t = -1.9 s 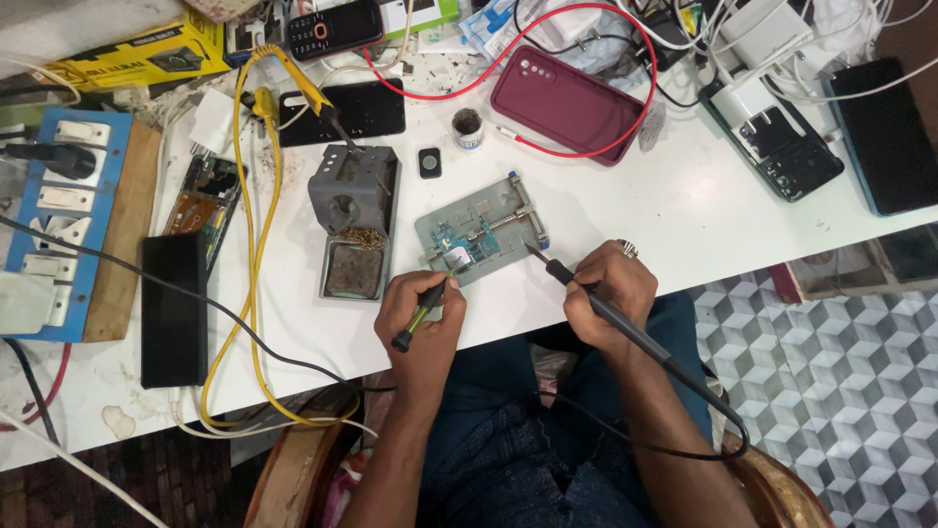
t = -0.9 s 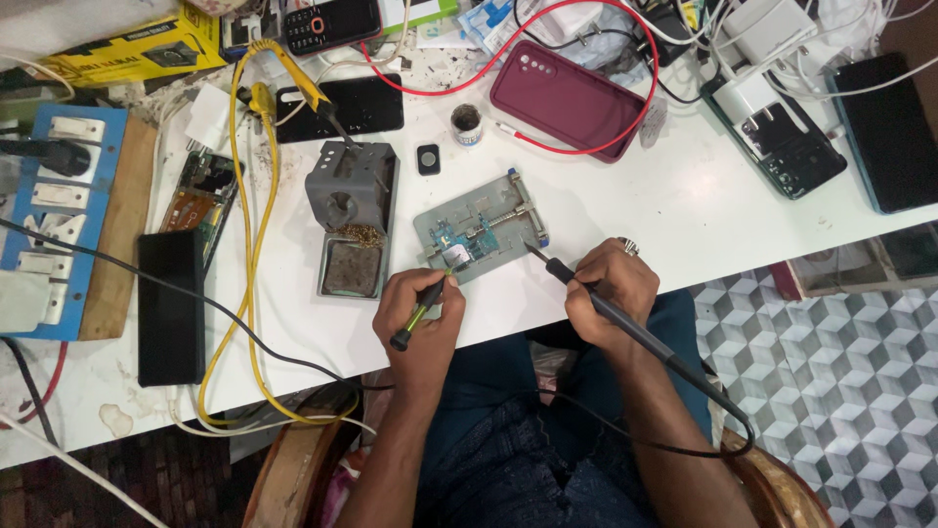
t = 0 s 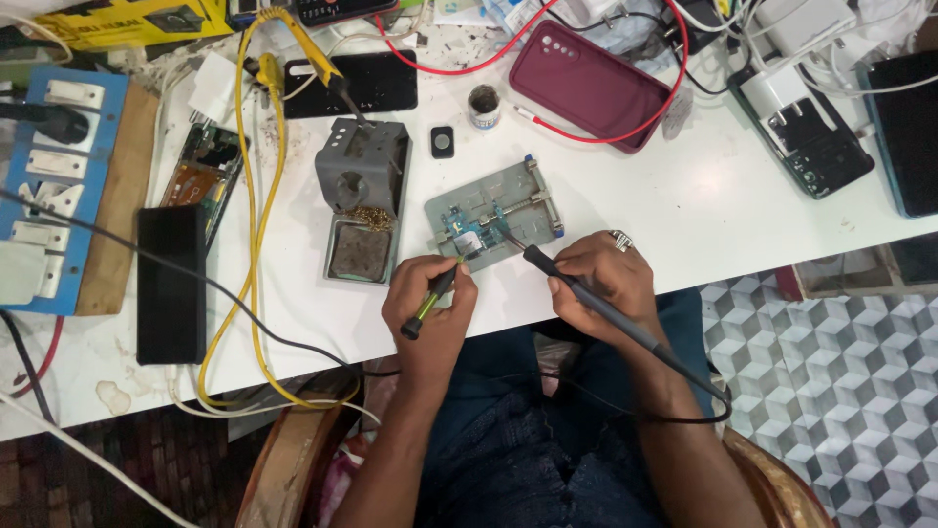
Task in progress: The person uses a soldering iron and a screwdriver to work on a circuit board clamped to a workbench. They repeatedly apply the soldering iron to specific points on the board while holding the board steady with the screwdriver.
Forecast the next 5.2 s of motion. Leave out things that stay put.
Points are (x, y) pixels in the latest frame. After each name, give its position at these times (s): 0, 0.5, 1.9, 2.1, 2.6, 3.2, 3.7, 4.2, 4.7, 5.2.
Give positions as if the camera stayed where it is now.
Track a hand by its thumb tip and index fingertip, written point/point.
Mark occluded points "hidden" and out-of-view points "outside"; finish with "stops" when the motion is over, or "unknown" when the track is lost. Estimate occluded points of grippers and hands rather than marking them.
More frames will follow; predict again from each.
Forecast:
grey and black soldering iron: (595, 302) (592, 306) (592, 309) (605, 309) (628, 316) stops
right hand: (550, 279)/(568, 272) (548, 279)/(561, 271) (550, 280)/(560, 274) (562, 279)/(574, 271) (590, 279)/(605, 276) stops

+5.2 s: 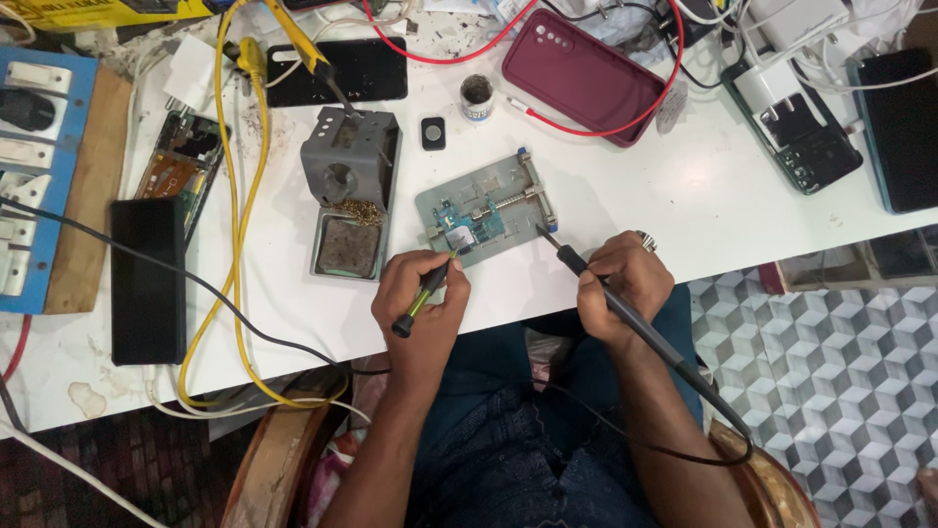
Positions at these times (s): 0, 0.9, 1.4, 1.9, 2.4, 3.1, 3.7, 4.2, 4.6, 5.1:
grey and black soldering iron: (623, 311) (588, 309) (584, 310) stops
right hand: (586, 271)/(600, 270) (543, 278)/(556, 271) (544, 282)/(554, 273) (543, 282)/(553, 274) (539, 284)/(552, 274) (538, 284)/(548, 274) stops

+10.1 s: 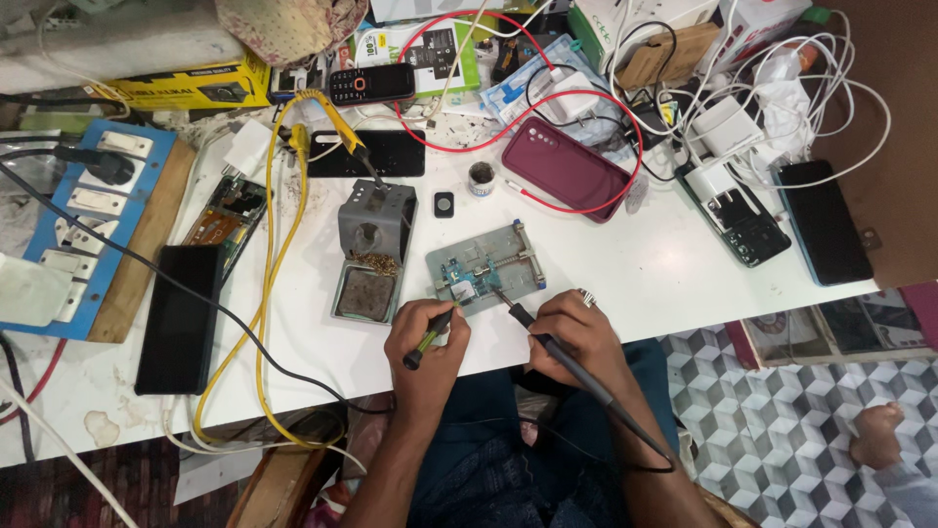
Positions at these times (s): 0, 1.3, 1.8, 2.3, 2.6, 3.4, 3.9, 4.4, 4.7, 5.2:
grey and black soldering iron: (569, 361) (566, 359) (581, 350) (600, 338) (583, 352) (578, 361) stops
green and black screwdriver: (429, 334) (429, 336) (428, 337) (422, 340) (420, 345) (440, 349) stops
right hand: (535, 343)/(535, 329) (531, 339)/(534, 327) (543, 322)/(553, 313) (560, 313)/(565, 305) (542, 338)/(553, 321) (531, 345)/(543, 329) (532, 348)/(541, 330) (531, 351)/(540, 333) (533, 346)/(543, 327) (533, 344)/(542, 328)

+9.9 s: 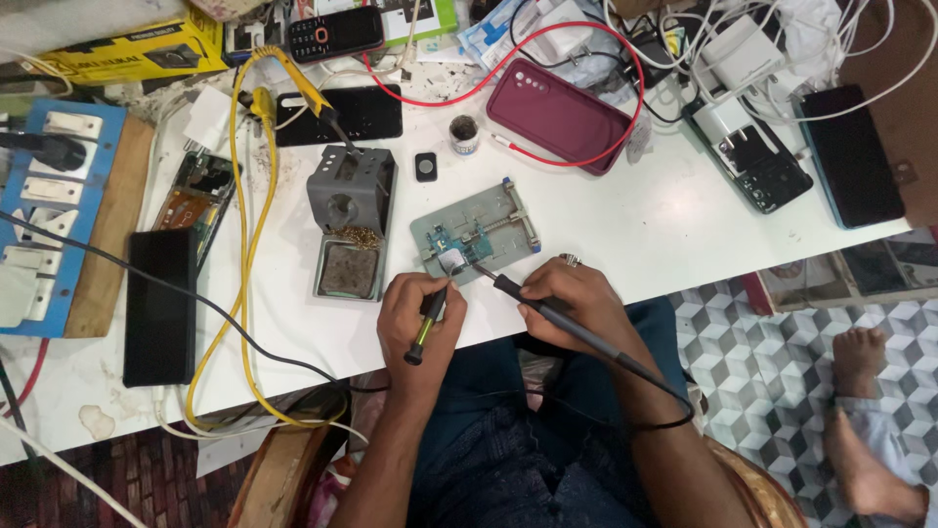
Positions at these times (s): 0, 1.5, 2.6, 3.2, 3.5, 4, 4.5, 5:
grey and black soldering iron: (572, 327) (574, 328) (571, 327) (615, 289) (595, 311) (573, 331) (567, 333) (565, 333)
right hand: (523, 313)/(529, 296) (523, 313)/(532, 296) (521, 313)/(529, 300) (573, 267)/(576, 257) (540, 292)/(554, 281) (522, 306)/(536, 293) stops

